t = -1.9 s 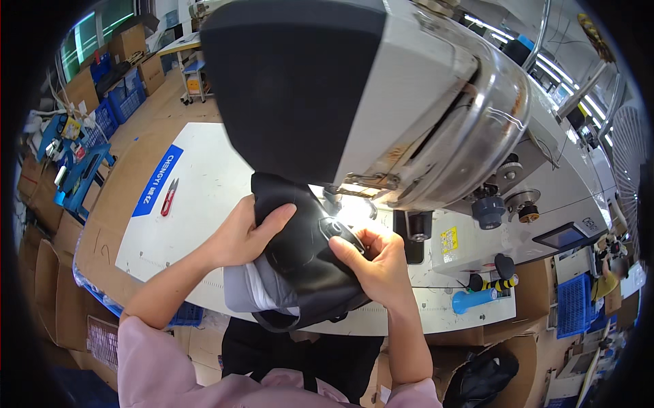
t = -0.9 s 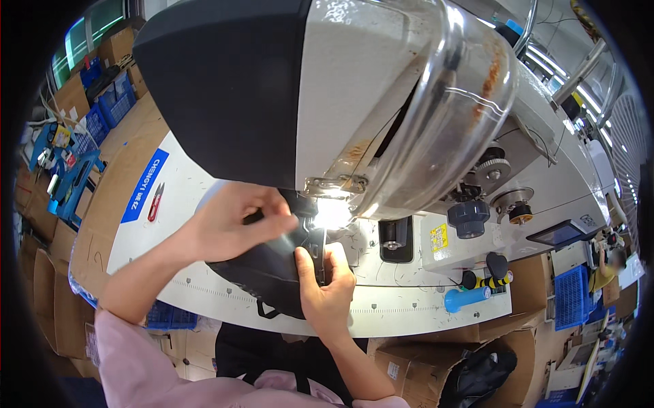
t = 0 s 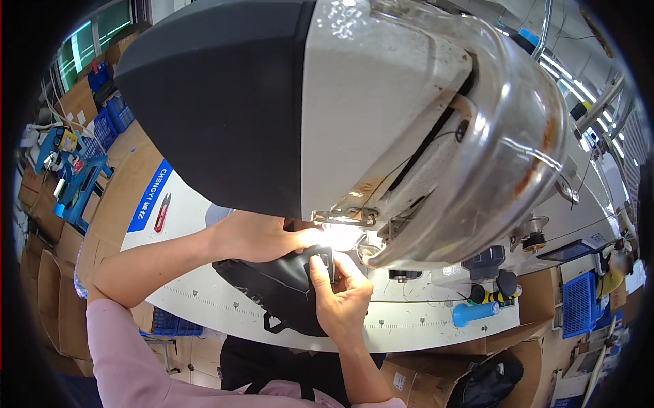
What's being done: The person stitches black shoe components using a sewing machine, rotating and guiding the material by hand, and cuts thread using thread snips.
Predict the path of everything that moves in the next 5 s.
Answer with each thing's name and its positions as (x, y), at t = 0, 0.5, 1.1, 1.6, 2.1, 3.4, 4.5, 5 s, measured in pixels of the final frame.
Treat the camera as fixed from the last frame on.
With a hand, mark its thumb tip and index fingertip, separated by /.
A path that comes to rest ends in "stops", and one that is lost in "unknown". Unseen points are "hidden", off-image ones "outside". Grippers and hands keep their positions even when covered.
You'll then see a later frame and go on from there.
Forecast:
black shoe upper: (281, 280) (279, 277) (276, 277) (291, 273) (292, 291) (292, 272) (307, 277) (300, 269)
left hand: (315, 238)/(303, 236) (312, 232)/(308, 234) (313, 223)/(294, 237) (262, 224)/(266, 216) (312, 248)/(283, 250) (310, 221)/(306, 230) (287, 267)/(286, 243) (302, 296)/(293, 247)
right hand: (314, 264)/(313, 254) (312, 267)/(312, 256) (314, 262)/(315, 255) (316, 295)/(334, 289) (317, 301)/(338, 288) (328, 278)/(343, 252) (340, 268)/(355, 245) (325, 262)/(341, 243)

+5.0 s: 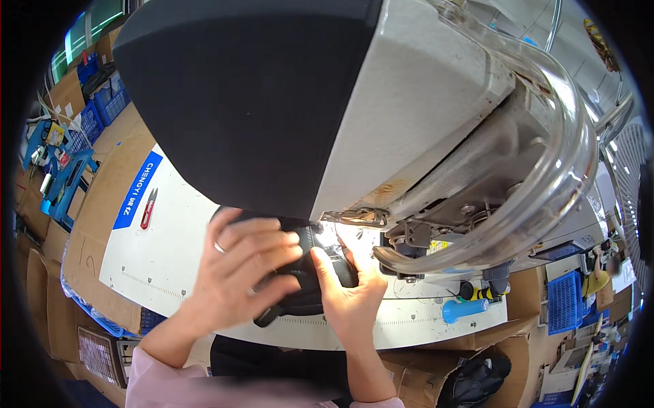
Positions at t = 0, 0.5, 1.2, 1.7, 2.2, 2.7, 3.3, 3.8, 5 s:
black shoe upper: (296, 267) (294, 250) (287, 258) (290, 259) (279, 248) (280, 242) (287, 246) stops
left hand: (300, 296)/(290, 245) (287, 292)/(315, 262) (276, 264)/(304, 235) (277, 265)/(307, 234) (298, 298)/(321, 268) (296, 283)/(321, 254) (282, 246)/(303, 233) (279, 240)/(302, 223) (274, 241)/(292, 219)
right hand: (320, 260)/(337, 241) (350, 227)/(344, 225) (347, 229)/(350, 222) (346, 224)/(351, 216) (337, 243)/(336, 231) (345, 236)/(345, 230) (337, 237)/(343, 228) stops

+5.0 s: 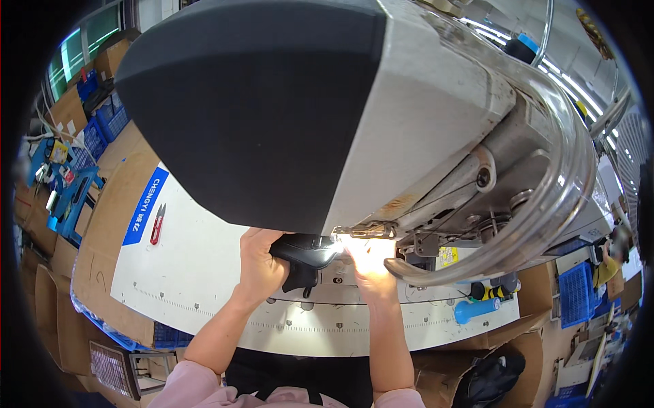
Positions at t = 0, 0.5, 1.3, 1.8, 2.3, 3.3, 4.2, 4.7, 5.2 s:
black shoe upper: (301, 255) (305, 255) (300, 250) (308, 270) (300, 260) (303, 254) (301, 251) (304, 251) (206, 244)
left hand: (285, 252)/(302, 230) (285, 249)/(300, 227) (278, 247)/(295, 216) (301, 268)/(310, 256) (301, 252)/(311, 239) (288, 250)/(311, 232) (280, 247)/(299, 220) (276, 246)/(293, 225) (157, 229)/(149, 195)
right hand: (346, 243)/(350, 240) (346, 244)/(348, 241) (346, 238)/(345, 231) (357, 257)/(351, 253) (339, 259)/(337, 250) (342, 247)/(344, 238) (347, 236)/(346, 235) (341, 250)/(355, 241) (249, 289)/(242, 273)

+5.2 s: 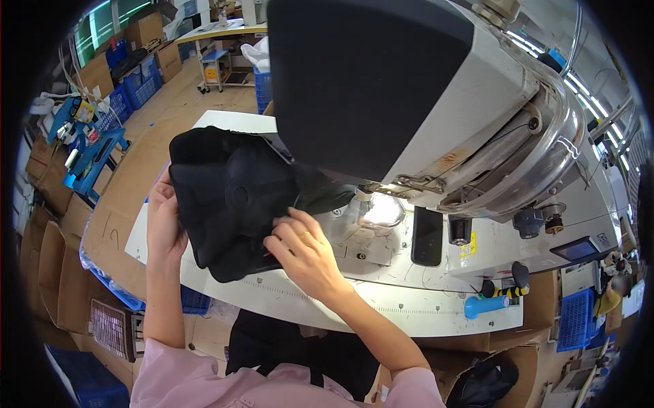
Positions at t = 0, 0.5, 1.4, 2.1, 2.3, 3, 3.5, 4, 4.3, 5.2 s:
black shoe upper: (240, 202) (292, 320) (323, 305) (335, 282) (335, 281) (327, 278) (325, 269) (325, 262) (325, 268) (373, 312)
red thread snips: (190, 182) (190, 182) (190, 182) (190, 182) (190, 182) (190, 182) (190, 182) (190, 182) (199, 204) (256, 304)
left hand: (192, 181)/(187, 148) (282, 260)/(292, 228) (320, 249)/(317, 221) (353, 219)/(350, 198) (353, 218)/(349, 194) (350, 211)/(344, 203) (350, 207)/(349, 189) (308, 169)/(310, 154) (190, 187)/(187, 178) (255, 304)/(253, 291)
right hand: (275, 251)/(272, 234) (290, 299)/(301, 275) (338, 277)/(340, 271) (364, 251)/(361, 240) (366, 249)/(363, 238) (367, 247)/(362, 237) (366, 238)/(363, 234) (374, 238)/(366, 237) (355, 258)/(355, 245) (330, 351)/(328, 340)

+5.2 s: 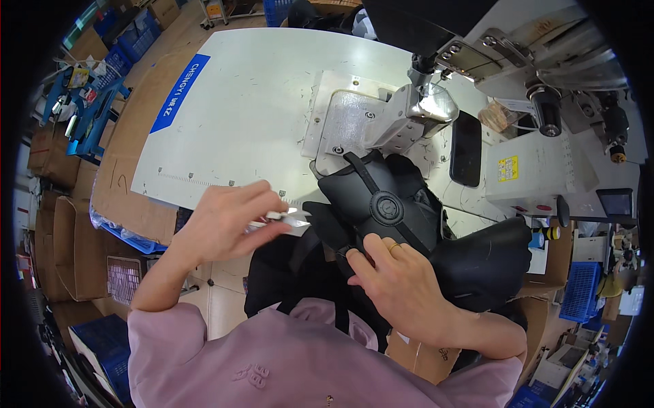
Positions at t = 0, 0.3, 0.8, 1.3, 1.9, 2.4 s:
black shoe upper: (414, 230) (410, 236) (407, 245) (408, 241) (414, 256) (447, 258)
red thread snips: (278, 217) (289, 219) (311, 159) (347, 142) (422, 218) hidden
left hand: (276, 221)/(274, 205) (294, 238)/(284, 223) (312, 170)/(311, 152) (349, 157)/(354, 143) (418, 228)/(408, 213) (402, 259)/(413, 250)
right hand: (363, 276)/(362, 262) (362, 278)/(361, 270) (365, 302)/(362, 294) (383, 304)/(380, 287) (453, 263)/(484, 255) (457, 265)/(523, 263)

